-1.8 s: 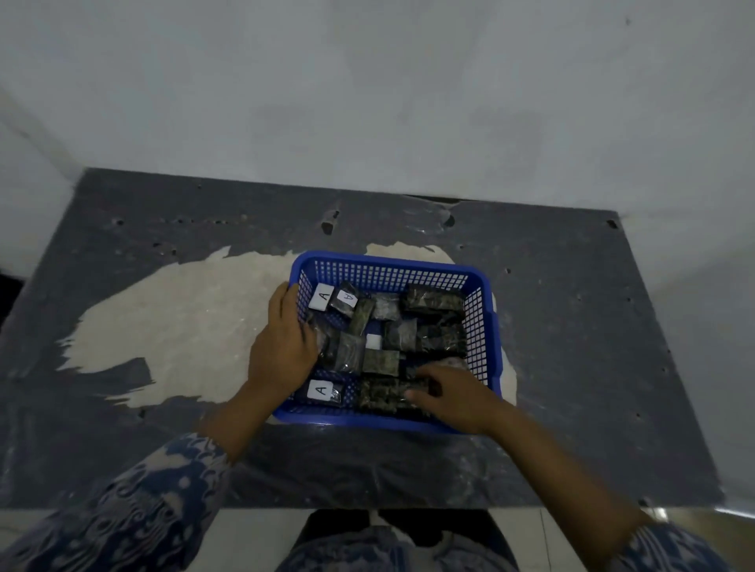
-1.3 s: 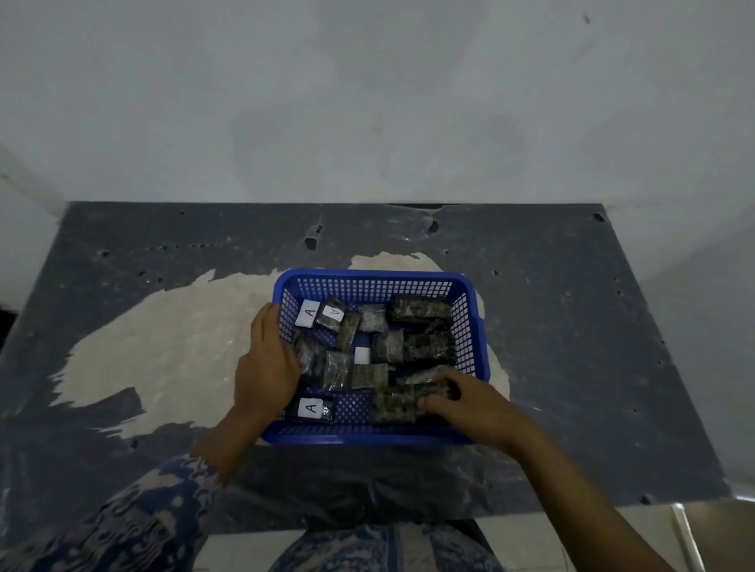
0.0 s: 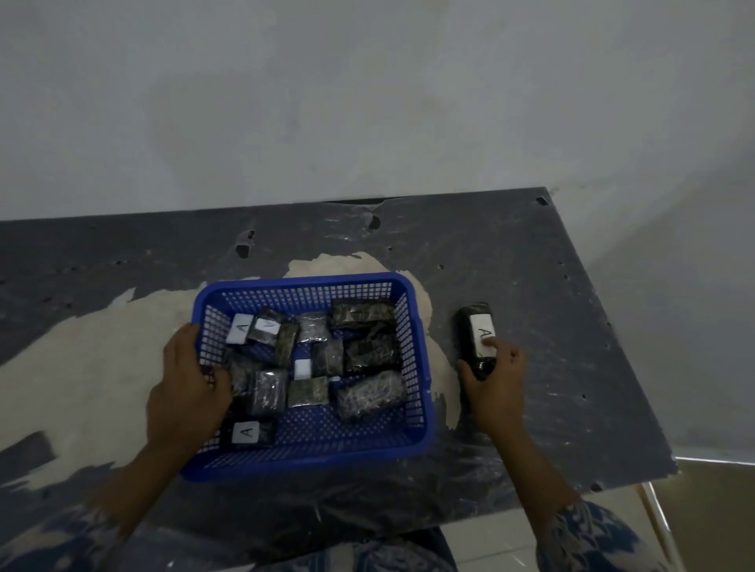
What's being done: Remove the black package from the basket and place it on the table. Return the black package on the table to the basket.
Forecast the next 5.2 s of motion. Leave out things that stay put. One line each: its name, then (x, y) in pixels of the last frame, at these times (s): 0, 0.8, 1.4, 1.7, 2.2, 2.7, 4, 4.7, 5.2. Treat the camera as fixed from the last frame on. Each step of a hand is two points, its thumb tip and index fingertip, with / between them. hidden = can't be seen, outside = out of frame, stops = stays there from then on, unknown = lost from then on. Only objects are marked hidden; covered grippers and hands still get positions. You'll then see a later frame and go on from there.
long black package labelled A: (478, 339) (478, 338) (478, 338) (478, 338) (478, 338) (478, 338) (477, 338) (389, 336) (318, 370)
long black package labelled A: (372, 354) (358, 355) (348, 376) (343, 374) (424, 389) (487, 425) (456, 437) stops
right hand: (460, 362)/(483, 342) (369, 326)/(367, 324) (367, 388)/(364, 356) (361, 382)/(371, 361) (440, 360)/(410, 358) (461, 426)/(492, 407) (456, 349)/(497, 331) (382, 342)/(385, 330) (311, 380)/(321, 370)

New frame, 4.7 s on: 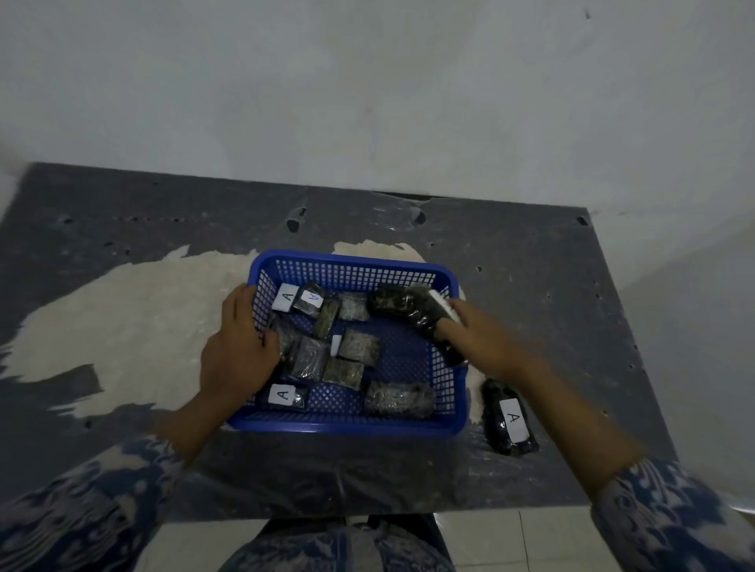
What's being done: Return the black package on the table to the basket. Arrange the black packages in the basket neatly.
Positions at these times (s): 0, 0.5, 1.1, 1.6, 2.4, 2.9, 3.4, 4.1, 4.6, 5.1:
long black package labelled A: (435, 321) (360, 344) (395, 329) (393, 326) (399, 327) stops
long black package labelled A: (508, 419) (508, 419) (508, 419) (508, 419) (510, 409) (496, 358) (398, 362) (392, 362) (395, 362) (402, 362)
left hand: (273, 332)/(256, 288) (270, 331)/(254, 290) (273, 329)/(253, 288) (273, 328)/(254, 286) (270, 334)/(254, 294) (273, 331)/(256, 290) (270, 331)/(253, 289) (272, 330)/(253, 288) (273, 329)/(254, 287) (368, 298)/(371, 284)
right hand: (431, 324)/(432, 315) (356, 351)/(362, 345) (403, 350)/(395, 314) (408, 337)/(393, 305) (491, 407)/(522, 394) (490, 362)/(492, 349) (409, 385)/(400, 345) (401, 376)/(391, 352) (407, 367)/(391, 349) (441, 306)/(448, 279)

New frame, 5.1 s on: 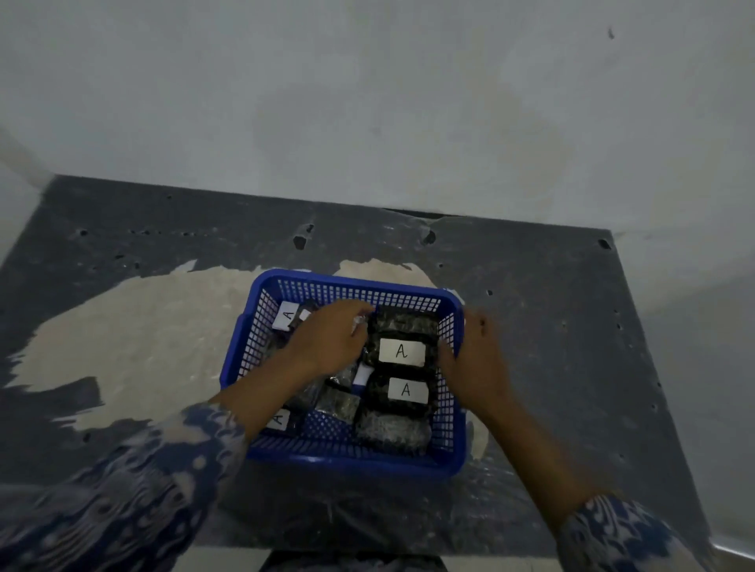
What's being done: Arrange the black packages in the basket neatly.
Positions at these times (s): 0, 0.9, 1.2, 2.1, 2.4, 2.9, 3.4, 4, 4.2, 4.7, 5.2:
long dark package with yellowish label: (405, 323) (409, 311) (390, 293) (401, 316) (404, 319) stops
left hand: (366, 325)/(371, 309) (398, 309)/(392, 299) (370, 299)/(373, 287) (389, 325)/(376, 304) (394, 319)/(378, 311) (391, 318)/(372, 316) (392, 319)/(374, 325) (365, 402)/(365, 396) (376, 441)/(381, 413) (379, 443)/(387, 412) (391, 441)/(385, 421)
right hand: (444, 336)/(452, 307) (451, 344)/(461, 304) (451, 344)/(461, 305) (450, 345)/(456, 303) (450, 344)/(460, 304) (449, 345)/(462, 306) (449, 345)/(462, 306) (450, 386)/(461, 363) (447, 404)/(448, 399) stops

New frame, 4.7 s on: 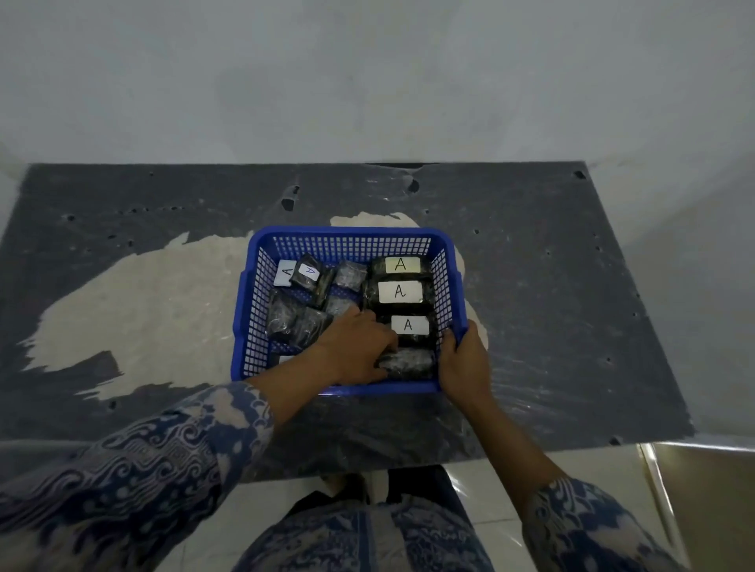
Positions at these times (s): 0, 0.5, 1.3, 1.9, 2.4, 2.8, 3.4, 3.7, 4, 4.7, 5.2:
long bubble-wrapped black package: (403, 362) (409, 364) (399, 340) (406, 365) (403, 345) (399, 347) (396, 364) (394, 360) (398, 356) (380, 345) (380, 345)
small olive-black package: (347, 349) (347, 349) (347, 349) (347, 349) (347, 349) (347, 349) (347, 349) (347, 349) (347, 349) (339, 343) (328, 346)
left hand: (390, 371)/(394, 345) (401, 367)/(393, 354) (388, 316)/(385, 340) (400, 355)/(403, 353) (394, 327)/(399, 330) (364, 302)/(367, 292) (310, 343)/(310, 310) (310, 344)/(311, 311) (314, 344)/(315, 308) (270, 293)/(278, 281) (265, 287)/(276, 277)
right hand: (448, 328)/(449, 325) (450, 330)/(450, 326) (442, 336)/(445, 301) (445, 337)/(440, 308) (409, 355)/(415, 310) (402, 368)/(393, 325) (406, 372)/(396, 341) (407, 369)/(397, 345) (413, 360)/(395, 343) (321, 362)/(330, 299) (299, 366)/(312, 306)

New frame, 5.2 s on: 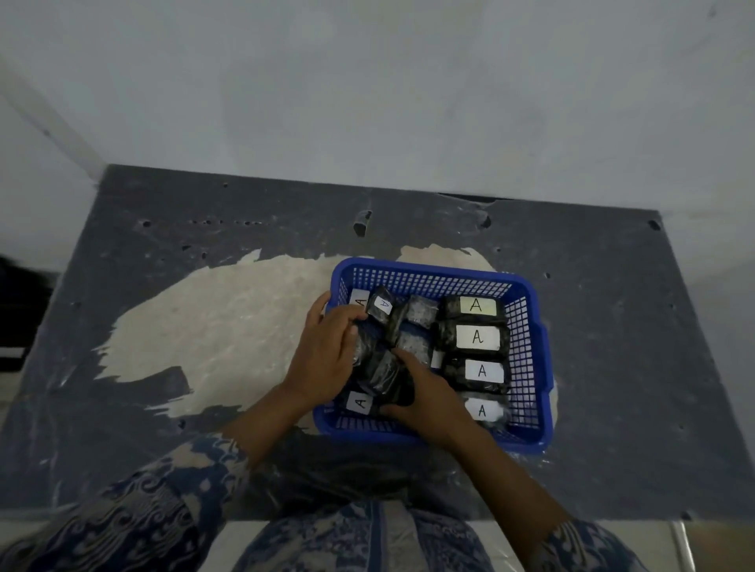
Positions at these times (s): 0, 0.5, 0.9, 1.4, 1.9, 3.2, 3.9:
small olive-black package: (402, 387) (416, 389) (453, 388) (422, 394) (415, 410) (422, 411) (422, 411)
small shiny black package with blue A: (380, 370) (385, 372) (386, 340) (380, 346) (379, 349) (411, 348) (416, 373)
left hand: (353, 325)/(360, 313) (376, 391)/(388, 347) (389, 365)/(389, 310) (386, 370)/(384, 312) (384, 377)/(388, 321) (404, 338)/(402, 333) (400, 363)/(398, 355)
right hand: (378, 409)/(391, 345) (404, 409)/(408, 371) (458, 378)/(442, 361) (418, 417)/(418, 380) (419, 414)/(406, 384) (425, 371)/(433, 317) (419, 389)/(418, 350)

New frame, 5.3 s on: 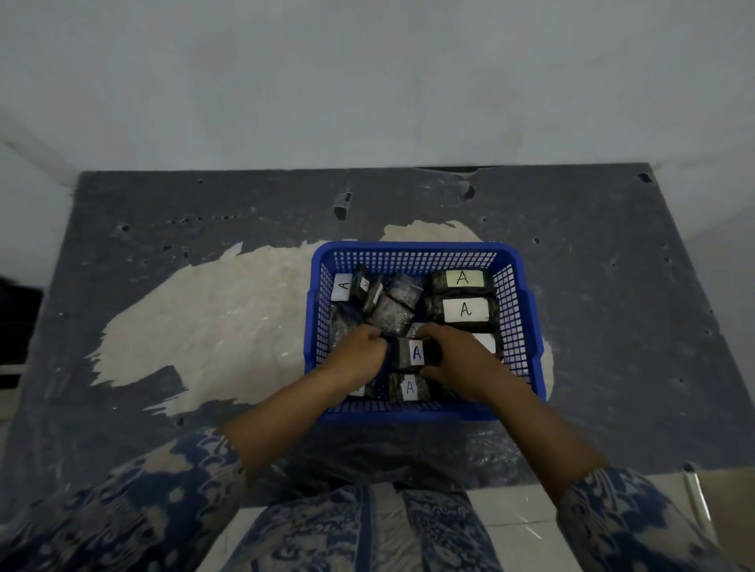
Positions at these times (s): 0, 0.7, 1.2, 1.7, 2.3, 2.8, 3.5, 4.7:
small grey bubble-wrapped package: (390, 315) (390, 315) (390, 315) (390, 315) (391, 298) (396, 278) (393, 285) (412, 311)
left hand: (381, 340)/(384, 330) (392, 345)/(402, 338) (415, 349)/(421, 356) (406, 355)/(424, 359) (381, 336)/(392, 326) (389, 290)/(408, 294) (383, 276)/(372, 274) (394, 320)/(400, 295)
right hand: (419, 372)/(413, 336) (426, 359)/(419, 322) (459, 350)/(446, 330) (440, 353)/(430, 327) (380, 315)/(403, 280) (395, 312)/(423, 288) (422, 278)/(420, 268) (472, 287)/(467, 279)

